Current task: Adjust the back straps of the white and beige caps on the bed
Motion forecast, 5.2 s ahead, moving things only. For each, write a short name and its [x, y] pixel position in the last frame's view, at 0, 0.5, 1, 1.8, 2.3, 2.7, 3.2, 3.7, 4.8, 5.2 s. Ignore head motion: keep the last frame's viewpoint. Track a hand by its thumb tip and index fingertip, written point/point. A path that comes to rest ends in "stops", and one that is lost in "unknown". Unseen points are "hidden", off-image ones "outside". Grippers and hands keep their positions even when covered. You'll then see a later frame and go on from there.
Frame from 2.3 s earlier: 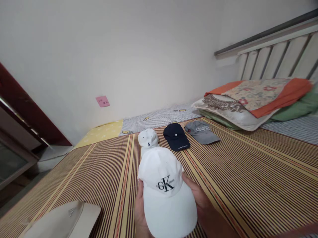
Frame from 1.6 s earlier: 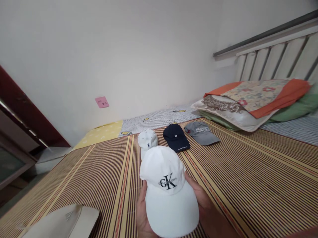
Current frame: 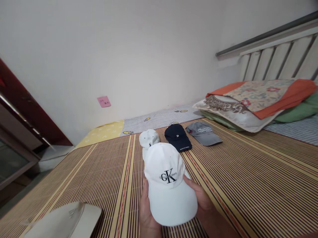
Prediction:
white CK cap: [169, 182] [169, 182] [177, 188] [177, 191] [179, 191] [174, 191] [154, 188] [144, 187] [158, 166] [158, 166]
left hand: [147, 178]/[166, 172] [148, 177]/[166, 171] [155, 177]/[173, 174] [151, 178]/[170, 173] [155, 177]/[173, 178] [150, 177]/[169, 175] [130, 177]/[151, 171] [122, 179]/[146, 173] [151, 183]/[145, 171] [154, 187]/[148, 170]
right hand: [180, 174]/[171, 172] [181, 173]/[170, 169] [186, 166]/[170, 166] [188, 167]/[170, 167] [189, 165]/[170, 167] [186, 164]/[165, 166] [178, 176]/[165, 176] [169, 201]/[159, 194] [177, 185]/[169, 178] [177, 184]/[169, 178]

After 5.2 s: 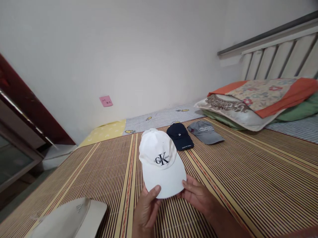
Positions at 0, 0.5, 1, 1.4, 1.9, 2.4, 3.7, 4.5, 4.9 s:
white CK cap: [162, 163] [162, 163] [169, 158] [214, 140] [222, 147] [220, 152] [228, 162] [233, 167] [233, 166]
left hand: [158, 183]/[152, 167] [160, 185]/[154, 167] [163, 184]/[162, 171] [168, 182]/[172, 173] [167, 181]/[173, 174] [167, 180]/[173, 174] [169, 181]/[175, 175] stops
right hand: [181, 180]/[173, 174] [181, 180]/[173, 174] [186, 179]/[177, 166] [234, 157]/[230, 145] [244, 162]/[238, 153] [240, 164]/[238, 158] [258, 181]/[261, 175] [269, 194]/[277, 190] [268, 195]/[278, 191]

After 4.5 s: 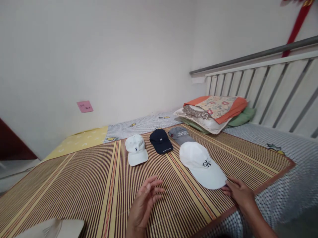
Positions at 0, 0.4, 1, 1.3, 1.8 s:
right hand: [223, 181]/[228, 178] [222, 181]/[229, 178] [220, 183]/[224, 178] [215, 181]/[220, 176] [215, 180]/[220, 176]

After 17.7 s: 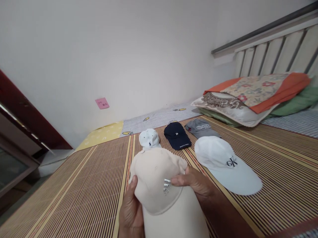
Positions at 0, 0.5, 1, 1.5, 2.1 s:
beige Adidas cap: [165, 192] [168, 192] [168, 193] [172, 193] [172, 193]
left hand: [135, 176]/[145, 164] [141, 175]/[149, 164] [142, 176]/[146, 166] [144, 175]/[149, 165] [146, 175]/[150, 165]
right hand: [172, 184]/[158, 160] [172, 184]/[159, 163] [173, 190]/[158, 160] [175, 187]/[160, 158] [179, 185]/[162, 157]

